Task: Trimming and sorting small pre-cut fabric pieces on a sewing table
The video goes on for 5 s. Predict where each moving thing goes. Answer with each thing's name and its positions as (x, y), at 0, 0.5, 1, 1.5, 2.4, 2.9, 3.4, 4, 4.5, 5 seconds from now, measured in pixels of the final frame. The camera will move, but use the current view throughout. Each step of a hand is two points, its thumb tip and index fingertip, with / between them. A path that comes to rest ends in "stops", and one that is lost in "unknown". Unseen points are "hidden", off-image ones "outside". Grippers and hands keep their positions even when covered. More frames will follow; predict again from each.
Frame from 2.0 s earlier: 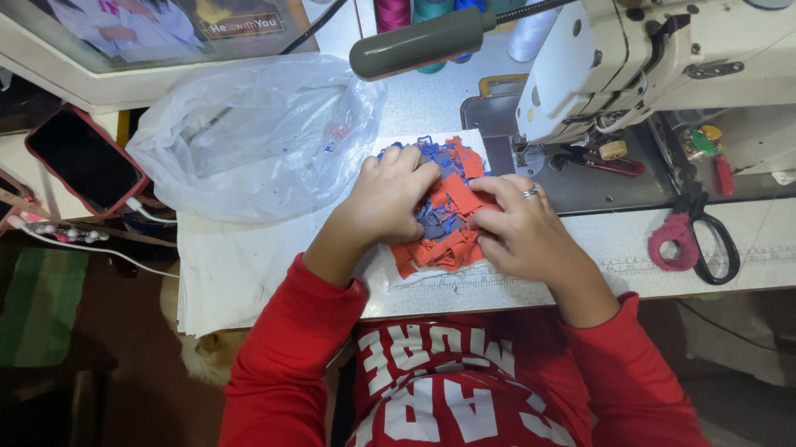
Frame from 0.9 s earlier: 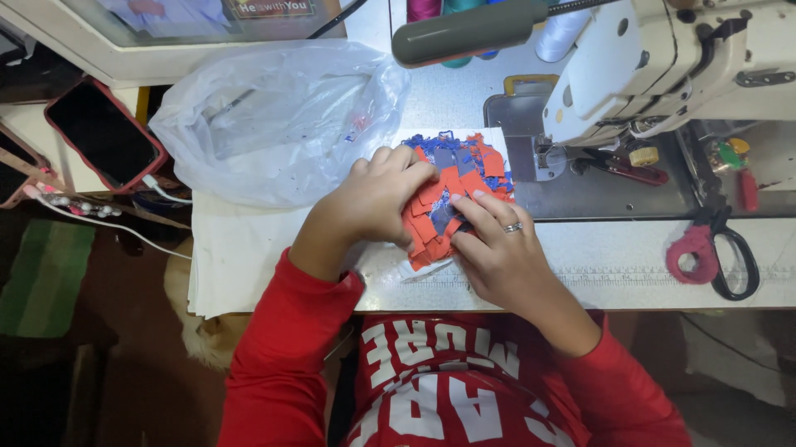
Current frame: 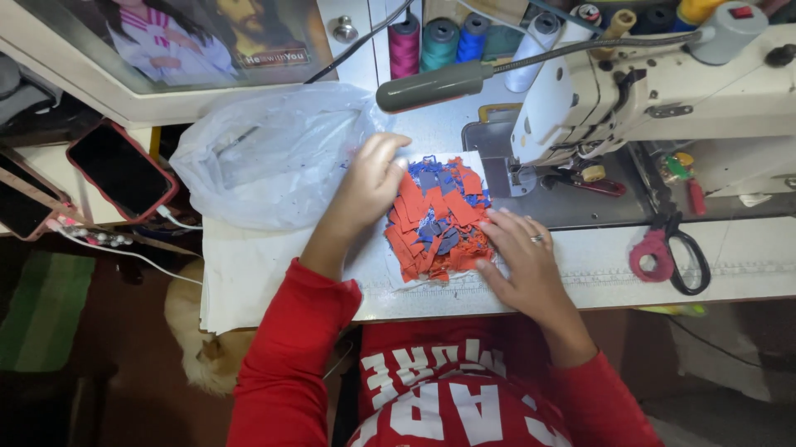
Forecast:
translucent plastic bag: (276, 155) (276, 155) (276, 155) (304, 146) (273, 167) (271, 171) (267, 173) (276, 166) (278, 165) (278, 160)
small red fabric strip: hidden hidden hidden hidden (347, 161) (334, 149) (334, 161) (345, 169) (351, 176) (418, 165)
left hand: (402, 160)/(411, 141) (459, 219)/(445, 167) (439, 190)/(438, 158) (383, 153)/(367, 147) (356, 177)/(341, 138) (370, 172)/(320, 129) (302, 167)/(317, 148) (320, 168)/(314, 154) (314, 171)/(312, 158) (327, 157)/(327, 153)
right hand: (477, 262)/(480, 228) (475, 259)/(475, 220) (488, 257)/(490, 211) (517, 277)/(498, 257) (352, 152)/(354, 136) (374, 125)/(366, 125) (336, 155)/(329, 149) (352, 168)/(349, 165) (368, 176)/(354, 175) (412, 179)/(421, 172)

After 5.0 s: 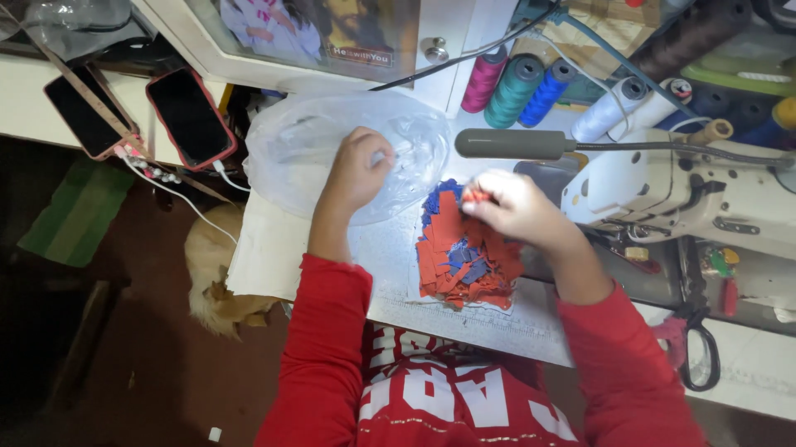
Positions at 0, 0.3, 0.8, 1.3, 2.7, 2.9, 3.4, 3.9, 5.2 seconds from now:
small red fabric strip: (474, 196) (494, 224) (509, 214) (493, 200) (511, 210) (512, 210) (514, 211) (516, 211) (514, 203)
left hand: (389, 160)/(390, 157) (458, 217)/(462, 214) (415, 183)/(426, 169) (454, 199)/(466, 181) (445, 197)/(442, 194) (447, 195)/(440, 189) (451, 218)/(447, 211) (461, 214)/(455, 206) (483, 203)/(483, 189)
right hand: (465, 208)/(475, 203) (493, 227)/(478, 210) (505, 218)/(497, 203) (489, 202)/(485, 199) (516, 204)/(501, 199) (512, 206)/(498, 204) (512, 206)/(500, 207) (516, 204)/(502, 204) (510, 200)/(504, 194)

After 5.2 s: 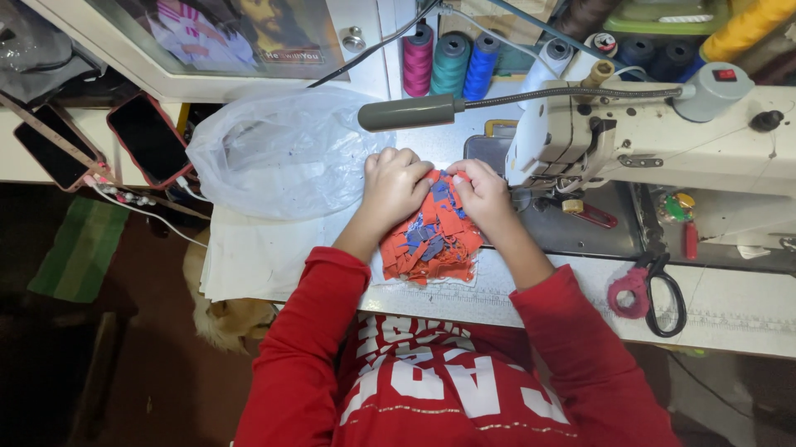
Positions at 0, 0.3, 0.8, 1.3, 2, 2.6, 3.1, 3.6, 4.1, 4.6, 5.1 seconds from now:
translucent plastic bag: (286, 151) (286, 151) (286, 151) (286, 151) (298, 153) (295, 155) (291, 157) (282, 149) (261, 141) (268, 149) (268, 149)
small red fabric strip: (461, 178) (456, 182) (448, 190) hidden hidden hidden hidden hidden hidden hidden hidden
thin white fabric sheet: (254, 251) (254, 251) (254, 251) (254, 251) (254, 251) (254, 251) (254, 251) (254, 251) (254, 251) (272, 241) (271, 242)
left hand: (430, 182)/(430, 168) (430, 174)/(433, 158) (443, 188)/(440, 191) (376, 166)/(372, 150) (293, 156)/(292, 147) (280, 139)/(280, 142) (401, 205)/(406, 182) (321, 154)/(318, 154) (265, 107)/(273, 120) (274, 178)/(282, 167) (312, 199)/(316, 195)
right hand: (457, 176)/(449, 170) (450, 184)/(444, 163) (441, 199)/(437, 173) (442, 194)/(434, 177) (440, 192)/(428, 181) (447, 191)/(436, 181) (449, 187)/(439, 178) (446, 190)/(436, 181) (445, 192)/(434, 183) stops

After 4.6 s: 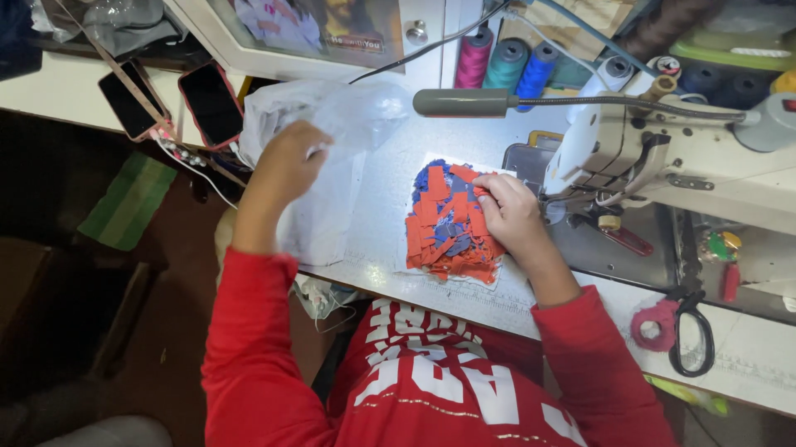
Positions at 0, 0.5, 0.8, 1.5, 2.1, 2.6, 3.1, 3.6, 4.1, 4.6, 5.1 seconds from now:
thin white fabric sheet: (313, 209) (311, 212) (312, 211) (306, 214) (299, 215) stops
left hand: (321, 154)/(331, 145) (352, 181)/(356, 177) (348, 176)/(352, 180) (347, 205)/(353, 211) (424, 206)/(427, 202) (401, 204)/(403, 206) (401, 200)/(404, 196) (400, 200)/(402, 205) (426, 201)/(424, 197) (433, 156)/(444, 144) (438, 164)/(443, 154)
right hand: (479, 193)/(469, 183) (477, 193)/(469, 183) (477, 193)/(469, 183) (477, 194)/(469, 184) (480, 194)/(471, 183) (476, 195)/(468, 183) (478, 194)/(470, 182) (477, 193)/(469, 183) (484, 189)/(476, 182) (495, 180)/(487, 168) (488, 179)/(482, 169)

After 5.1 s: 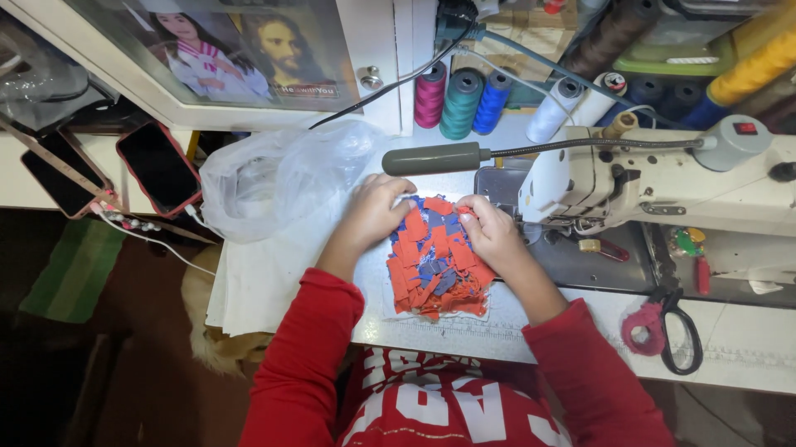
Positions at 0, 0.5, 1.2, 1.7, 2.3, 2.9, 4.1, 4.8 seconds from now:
left hand: (410, 204)/(414, 192) (400, 201)/(399, 192) (410, 214)/(408, 176) (397, 213)/(402, 184) (387, 208)/(390, 182) (413, 214)/(414, 189) (432, 217)/(436, 208) (413, 198)/(410, 202)
right hand: (464, 213)/(456, 204) (455, 203)/(436, 203) (420, 213)/(421, 205) (420, 209)/(427, 207) (456, 194)/(442, 191) (440, 207)/(439, 205) (443, 227)/(437, 204) (444, 241)/(444, 235)

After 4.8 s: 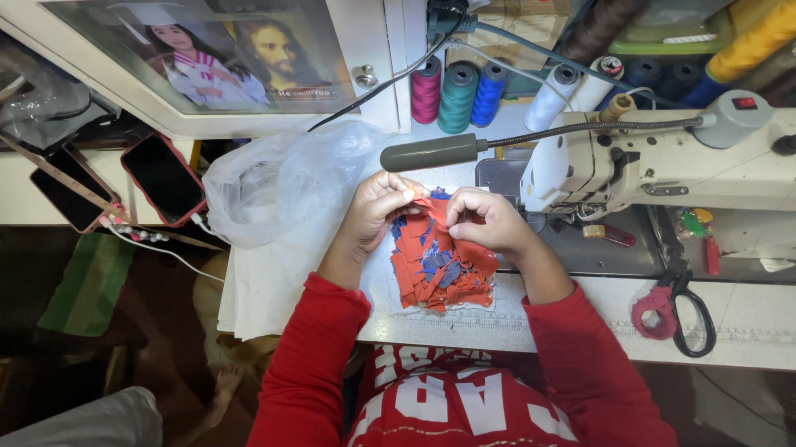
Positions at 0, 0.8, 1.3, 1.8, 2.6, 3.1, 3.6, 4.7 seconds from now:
small red fabric strip: (429, 205) (422, 200) (449, 205) (452, 216) (447, 206) (448, 201) (458, 198) (457, 208)
left hand: (413, 191)/(410, 194) (418, 199)/(404, 191) (425, 235)/(432, 206) (441, 242)/(443, 234) (435, 218)/(443, 199) (448, 209)/(450, 205) (437, 214)/(443, 205) (451, 227)/(454, 212)
right hand: (445, 231)/(445, 225) (436, 218)/(449, 225) (482, 181)/(476, 188) (469, 193)/(470, 200) (458, 194)/(463, 208) (446, 217)/(453, 211) (467, 194)/(470, 184) (467, 200)/(457, 190)

